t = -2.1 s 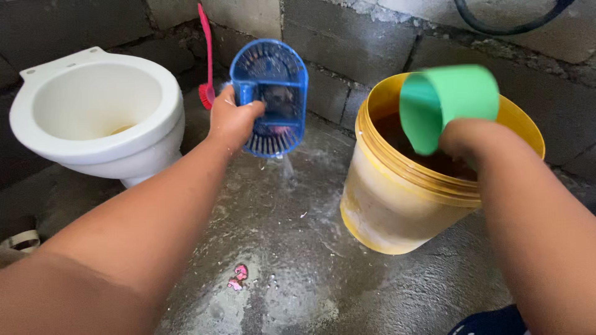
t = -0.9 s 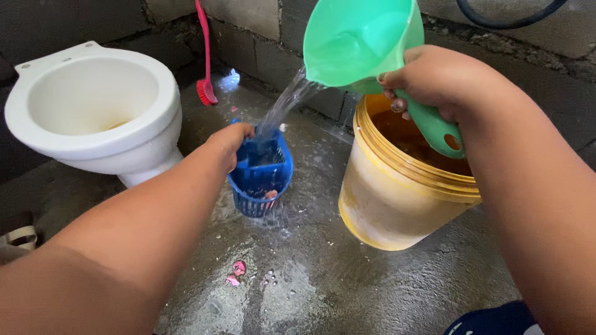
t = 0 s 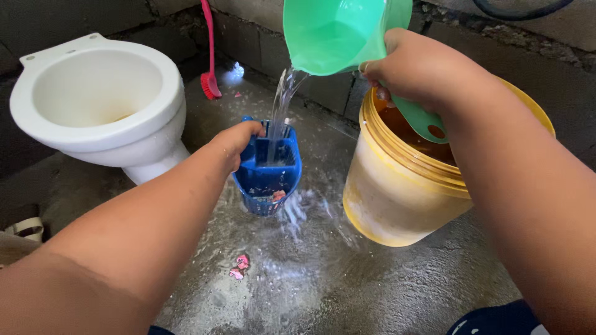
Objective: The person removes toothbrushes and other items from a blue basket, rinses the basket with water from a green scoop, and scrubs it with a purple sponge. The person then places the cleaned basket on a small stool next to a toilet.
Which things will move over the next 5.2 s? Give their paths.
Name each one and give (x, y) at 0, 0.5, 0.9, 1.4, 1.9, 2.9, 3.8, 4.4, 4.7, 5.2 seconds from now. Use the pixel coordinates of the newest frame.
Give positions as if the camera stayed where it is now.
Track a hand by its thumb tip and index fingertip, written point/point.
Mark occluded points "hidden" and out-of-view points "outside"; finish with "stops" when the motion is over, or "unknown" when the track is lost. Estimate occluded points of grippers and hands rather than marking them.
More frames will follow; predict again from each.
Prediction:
blue plastic basket: (267, 167) (259, 143) (255, 142) (255, 131) (244, 110) (236, 99) (244, 118) (263, 108) (270, 103) (272, 108)
green water scoop: (345, 35) (324, 40) (312, 19) (447, 102) stops
pink soap scraps: (278, 195) (271, 170) (268, 166) (278, 153) hidden hidden (283, 242) stops
left hand: (264, 133)/(265, 138) (248, 109)/(235, 119) (240, 108)/(228, 124) (237, 110)/(231, 122) (239, 113)/(233, 115) (231, 117)/(219, 107) (237, 106)/(237, 106) (256, 116)/(243, 103) (263, 114)/(250, 100) (267, 114)/(252, 102)
right hand: (366, 71)/(375, 75) (359, 88)/(369, 78) (367, 84)/(368, 56) (426, 70)/(421, 47) (262, 163)/(262, 166) (256, 162)/(252, 166) (261, 118)/(256, 119) (269, 133)/(262, 130) (276, 135)/(268, 130) (271, 136)/(268, 133)

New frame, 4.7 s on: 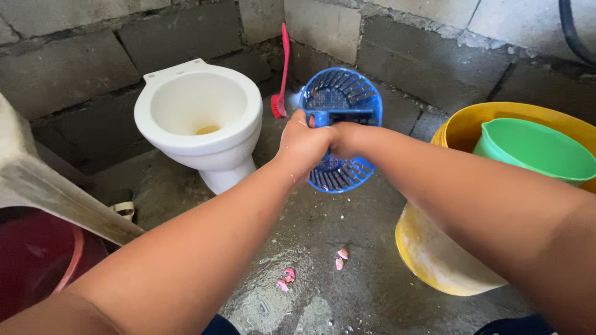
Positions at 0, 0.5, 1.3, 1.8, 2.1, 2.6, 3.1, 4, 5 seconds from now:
blue plastic basket: (341, 128) (343, 133) (354, 126) (328, 125) (314, 122) (339, 122) (380, 105) (377, 115) (340, 163)
green water scoop: (535, 154) (535, 154) (535, 154) (535, 154) (535, 154) (535, 154) (535, 154) (535, 154) (479, 152)
white soap scraps: hidden hidden hidden (339, 155) (328, 249) stops
left hand: (335, 138)/(323, 124) (338, 139)/(324, 126) (346, 142)/(331, 128) (323, 140)/(308, 126) (308, 127)/(299, 112) (337, 116)/(325, 107) (385, 102)/(365, 93) (378, 110)/(362, 100) (335, 151)/(327, 147)
right hand: (333, 154)/(326, 149) (329, 155)/(326, 152) (318, 140)/(318, 140) (331, 153)/(333, 154) (368, 155)/(364, 153) (394, 133)/(394, 128) outside outside (485, 168)/(486, 172)

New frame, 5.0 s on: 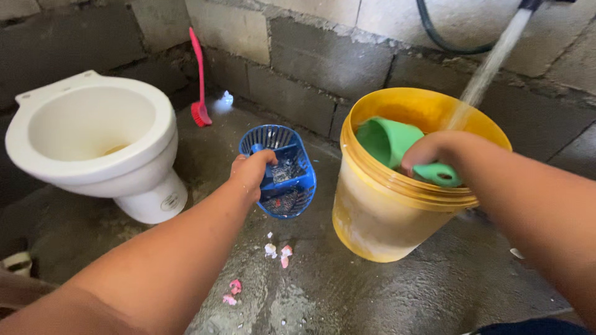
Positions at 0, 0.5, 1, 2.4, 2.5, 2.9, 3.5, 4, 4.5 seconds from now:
blue plastic basket: (280, 171) (263, 182) (246, 209) (263, 228) (263, 227) (264, 227) (263, 227) stops
green water scoop: (391, 144) (404, 100) (299, 144) (310, 222) stops
left hand: (274, 160)/(266, 158) (256, 169)/(251, 167) (236, 192)/(234, 192) (256, 217)/(256, 213) (259, 217)/(258, 213) (260, 218)/(255, 212) (260, 218)/(256, 213) (259, 216)/(255, 211) (255, 218)/(251, 215)
right hand: (407, 161)/(408, 164) (461, 149)/(439, 132) (353, 195)/(346, 188) (323, 228)/(314, 230) (297, 210)/(294, 214) (308, 226)/(302, 219) (324, 223)/(319, 226) (326, 209)/(324, 215) (270, 224)/(261, 229)

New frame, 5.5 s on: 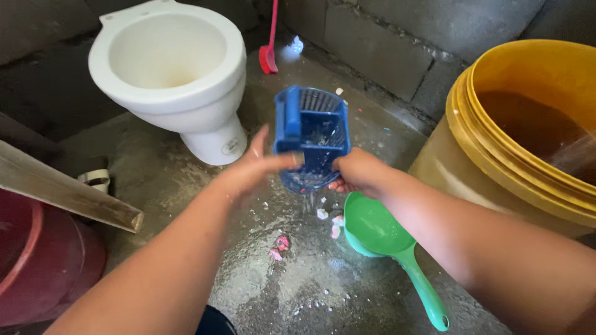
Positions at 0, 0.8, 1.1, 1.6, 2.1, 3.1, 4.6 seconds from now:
blue plastic basket: (312, 138) (310, 166) (308, 166) (297, 167) (303, 175) (307, 189) outside
left hand: (299, 158)/(272, 137) (305, 203)/(308, 201) (314, 201)/(309, 205) (300, 204)/(307, 202) (300, 158)/(293, 170) (308, 169)/(294, 166) outside
right hand: (331, 166)/(325, 172) (349, 179)/(337, 181) (379, 191)/(369, 191) (373, 191)/(369, 192) (365, 172)/(356, 171) (334, 186)/(330, 170) outside

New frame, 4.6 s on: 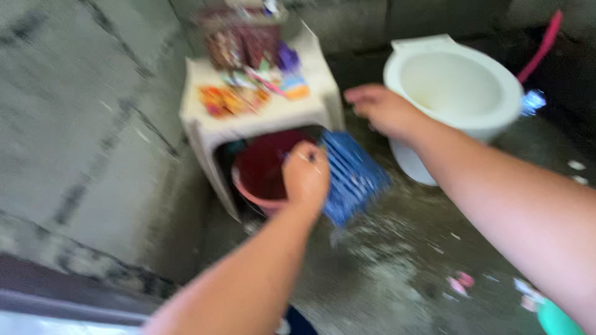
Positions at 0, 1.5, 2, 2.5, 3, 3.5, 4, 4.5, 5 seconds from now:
blue plastic basket: (352, 177) (265, 149) (315, 144) (414, 188) (507, 247) (520, 255) (461, 253) (475, 260) (432, 270)
purple scrub brush: (288, 58) (288, 53) (351, 55) (575, 221) outside outside (579, 302) (571, 305) (581, 300)
left hand: (320, 144)/(317, 151) (239, 128)/(238, 141) (292, 121)/(290, 133) (416, 165)/(396, 166) (502, 223)/(479, 233) (510, 229)/(490, 244) (437, 233)/(439, 242) (452, 236)/(442, 250) (413, 259)/(405, 261)
right hand: (358, 110)/(348, 98) (290, 51)/(289, 46) (375, 54)/(369, 55) (594, 225)/(593, 225) outside (589, 334)/(594, 316) (574, 303)/(566, 299) (562, 307)/(563, 299) (562, 287)/(592, 278)

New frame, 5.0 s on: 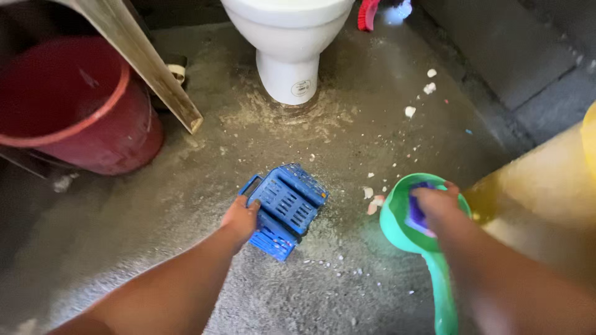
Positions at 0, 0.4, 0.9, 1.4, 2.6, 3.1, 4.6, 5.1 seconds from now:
blue plastic basket: (285, 209) (274, 214) (284, 212) (283, 211) (285, 210) (281, 212) (242, 131) (252, 131)
purple scrub brush: (422, 208) (275, 192) (284, 212) (288, 214) (343, 165) (320, 184) (275, 115) (283, 102)
left hand: (260, 202)/(256, 205) (255, 201)/(253, 207) (264, 200)/(269, 207) (264, 198)/(268, 206) (301, 214)/(271, 158) (295, 217)/(268, 161) (206, 73)/(213, 87) (207, 80)/(212, 82)
right hand: (412, 199)/(438, 184) (291, 218)/(269, 196) (308, 237)/(282, 213) (307, 238)/(281, 216) (327, 187)/(335, 160) (315, 202)/(312, 171) (282, 148)/(253, 102) (290, 145)/(272, 93)

